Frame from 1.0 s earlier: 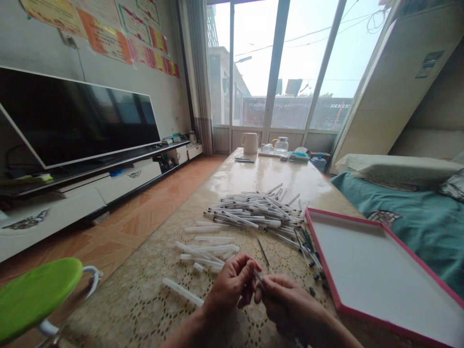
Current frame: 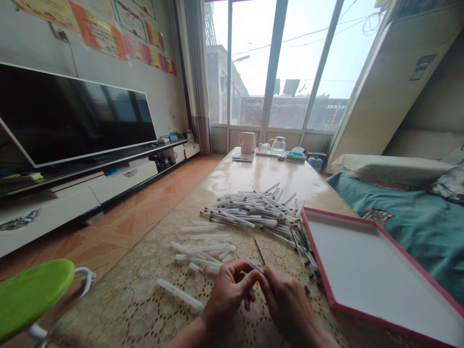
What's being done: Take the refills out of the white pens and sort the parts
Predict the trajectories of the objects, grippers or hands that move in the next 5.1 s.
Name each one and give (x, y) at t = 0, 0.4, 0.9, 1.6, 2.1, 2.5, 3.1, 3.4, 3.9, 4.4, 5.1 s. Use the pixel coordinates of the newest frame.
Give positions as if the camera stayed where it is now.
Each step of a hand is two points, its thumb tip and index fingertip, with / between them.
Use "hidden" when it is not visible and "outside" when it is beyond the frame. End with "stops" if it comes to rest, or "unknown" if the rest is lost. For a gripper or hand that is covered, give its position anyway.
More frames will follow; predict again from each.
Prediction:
white pen: (258, 270) (244, 257) (244, 257) (245, 258) (246, 257) (244, 257) (244, 257) (245, 257) (242, 256) (218, 251) (215, 253)
thin pen refill: hidden hidden hidden hidden hidden hidden hidden hidden hidden (303, 240) (294, 244)
left hand: (258, 271)/(260, 272) (234, 248)/(237, 251) (236, 249)/(237, 252) (237, 249)/(237, 252) (236, 248)/(236, 251) (236, 248)/(236, 251) (235, 248)/(236, 251) (236, 249)/(237, 252) (233, 247)/(235, 251) (212, 243)/(210, 241) (225, 247)/(222, 242)
right hand: (260, 277)/(257, 281) (275, 262)/(270, 282) (267, 270)/(269, 280) (271, 266)/(267, 281) (268, 268)/(265, 275) (269, 267)/(265, 278) (267, 269)/(267, 275) (270, 265)/(267, 279) (268, 267)/(271, 279) (315, 247)/(318, 251) (263, 252)/(259, 247)

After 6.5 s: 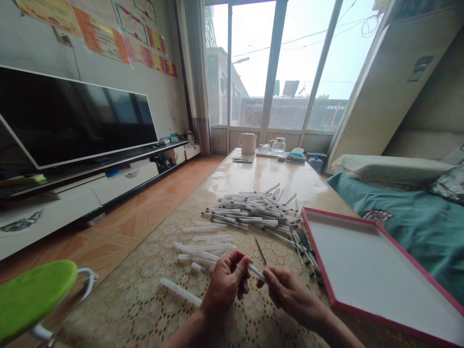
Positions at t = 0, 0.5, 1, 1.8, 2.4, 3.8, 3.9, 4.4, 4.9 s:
white pen: (257, 272) (255, 276) (252, 273) (264, 266) (261, 265) (246, 258) stops
left hand: (251, 259)/(250, 268) (250, 260)/(249, 272) (247, 257)/(247, 268) (236, 248)/(233, 249) (245, 258)/(237, 243) (238, 250)/(239, 252) stops
right hand: (261, 272)/(259, 290) (259, 285)/(261, 299) (261, 283)/(261, 293) (269, 274)/(272, 284) (264, 274)/(267, 285) (270, 269)/(269, 278) stops

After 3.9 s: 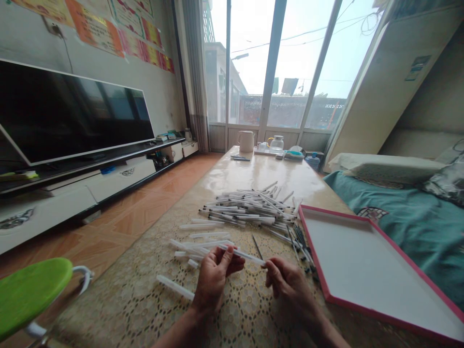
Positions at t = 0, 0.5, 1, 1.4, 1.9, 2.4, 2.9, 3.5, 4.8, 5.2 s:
white pen: (243, 255) (243, 254) (243, 254) (244, 254) (244, 255) (243, 254) (218, 247) (210, 247) hidden hidden
white pen: hidden hidden hidden hidden hidden hidden hidden hidden (264, 258) (253, 266)
left hand: (235, 247)/(236, 249) (234, 248)/(235, 249) (235, 248)/(235, 249) (235, 247)/(236, 249) (236, 248)/(236, 249) (235, 247)/(235, 249) (217, 242)/(214, 240) (219, 244)/(211, 234) (244, 252)/(241, 256) (250, 258)/(248, 264)
right hand: (266, 264)/(264, 275) (265, 264)/(264, 276) (266, 264)/(264, 273) (268, 262)/(264, 277) (269, 263)/(265, 279) (266, 261)/(271, 271) (310, 243)/(315, 246) (301, 242)/(297, 238) (285, 246)/(284, 242) (258, 276)/(258, 287)

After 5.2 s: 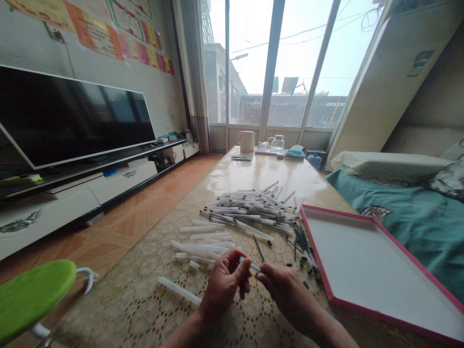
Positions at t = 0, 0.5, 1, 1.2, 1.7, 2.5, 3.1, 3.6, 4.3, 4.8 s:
white pen: (255, 268) (252, 274) (249, 272) (254, 280) (265, 266) (254, 264) (246, 256) stops
left hand: (252, 260)/(250, 265) (249, 258)/(250, 269) (247, 257)/(248, 267) (253, 263)/(253, 276) (230, 243)/(231, 251) (248, 257)/(251, 262) (237, 249)/(239, 252) stops
right hand: (260, 278)/(260, 289) (255, 280)/(255, 293) (254, 278)/(253, 291) (255, 278)/(255, 306) (268, 275)/(271, 285) (265, 269)/(262, 276) (270, 265)/(269, 281) (271, 263)/(271, 278) (271, 262)/(269, 277) (270, 265)/(267, 271)

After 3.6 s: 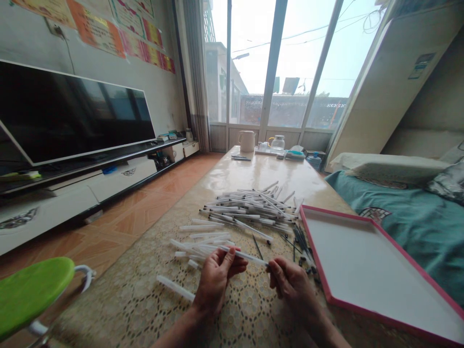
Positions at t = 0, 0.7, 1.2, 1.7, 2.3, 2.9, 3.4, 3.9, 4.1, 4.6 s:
white pen: (246, 255) (245, 255) (245, 255) (246, 255) (245, 255) (245, 255) (218, 247) (218, 249) hidden hidden
white pen: (254, 230) (254, 230) (254, 230) (254, 230) (254, 230) (254, 230) (254, 230) (254, 230) (249, 229) (260, 219)
left hand: (237, 248)/(238, 251) (236, 248)/(237, 251) (237, 249)/(238, 251) (237, 249)/(238, 251) (237, 248)/(238, 250) (236, 248)/(238, 251) (214, 241)/(212, 241) (209, 241)/(197, 228) (217, 244)/(213, 234) (234, 249)/(234, 248)
right hand: (270, 263)/(269, 278) (270, 262)/(267, 276) (268, 265)/(266, 271) (270, 262)/(266, 276) (267, 264)/(265, 271) (267, 263)/(270, 272) (305, 244)/(308, 249) (278, 251)/(274, 247) (267, 241)/(259, 243) (260, 228)/(259, 229)

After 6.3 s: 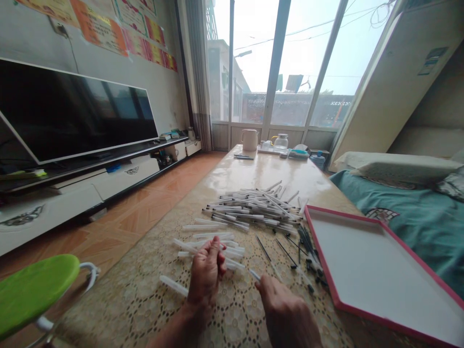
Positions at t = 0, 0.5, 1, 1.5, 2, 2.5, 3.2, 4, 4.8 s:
white pen: (257, 276) (264, 263) (249, 256) (248, 255) stops
left hand: (227, 242)/(230, 253) (239, 250)/(236, 244) (239, 247)/(243, 249) (237, 247)/(240, 250) stops
right hand: (259, 282)/(261, 293) (266, 272)/(265, 282) (274, 261)/(270, 281) (271, 268)/(267, 268) (273, 262)/(271, 279) (271, 264)/(270, 277) (271, 264)/(269, 275) (271, 265)/(267, 272) (271, 264)/(274, 268)

